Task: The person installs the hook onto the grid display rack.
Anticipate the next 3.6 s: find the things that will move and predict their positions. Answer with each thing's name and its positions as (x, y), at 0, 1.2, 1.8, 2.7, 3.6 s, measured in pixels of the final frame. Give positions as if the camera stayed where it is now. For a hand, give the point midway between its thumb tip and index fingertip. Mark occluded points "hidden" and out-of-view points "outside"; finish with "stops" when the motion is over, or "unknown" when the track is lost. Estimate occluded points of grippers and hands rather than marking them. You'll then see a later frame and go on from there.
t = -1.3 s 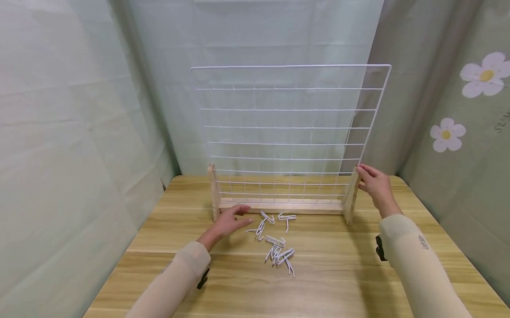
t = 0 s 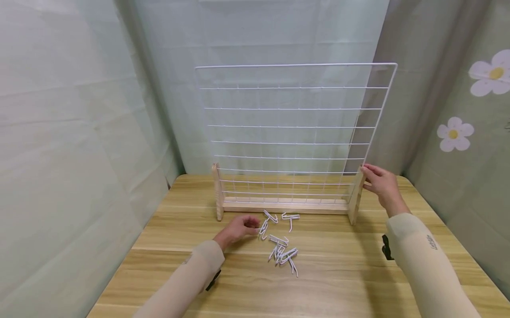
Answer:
white metal hook: (261, 231) (262, 232) (263, 231) (263, 227) (257, 210)
left hand: (250, 229) (254, 233) (254, 233) (253, 229) (248, 213)

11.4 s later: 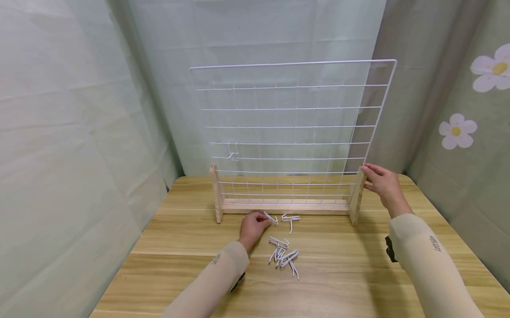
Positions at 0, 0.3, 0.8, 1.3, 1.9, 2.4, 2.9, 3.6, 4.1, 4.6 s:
white metal hook: (270, 218) (270, 218) (271, 218) (271, 219) (270, 217) (265, 214) (258, 205) (255, 195) (254, 182) (254, 167)
left hand: (260, 223) (261, 223) (262, 223) (261, 224) (259, 220) (255, 216) (250, 208) (246, 197) (245, 183) (246, 169)

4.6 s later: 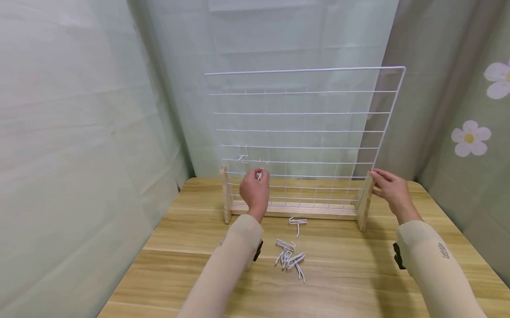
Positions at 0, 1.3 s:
white metal hook: (262, 170) (259, 152)
left hand: (254, 171) (250, 156)

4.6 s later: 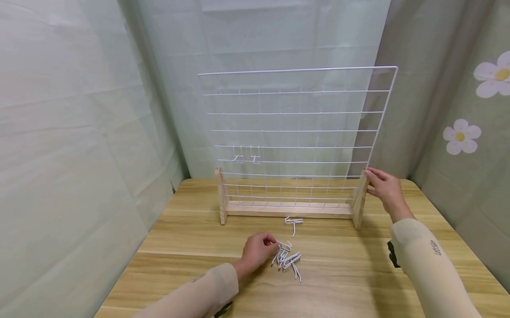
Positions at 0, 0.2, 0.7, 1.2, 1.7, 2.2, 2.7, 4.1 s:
white metal hook: (282, 245) (284, 244) (285, 242) (283, 238) (284, 236) (283, 234) (281, 230) (246, 197)
left hand: (269, 246) (271, 244) (273, 246) (272, 242) (272, 242) (272, 239) (270, 232) (239, 198)

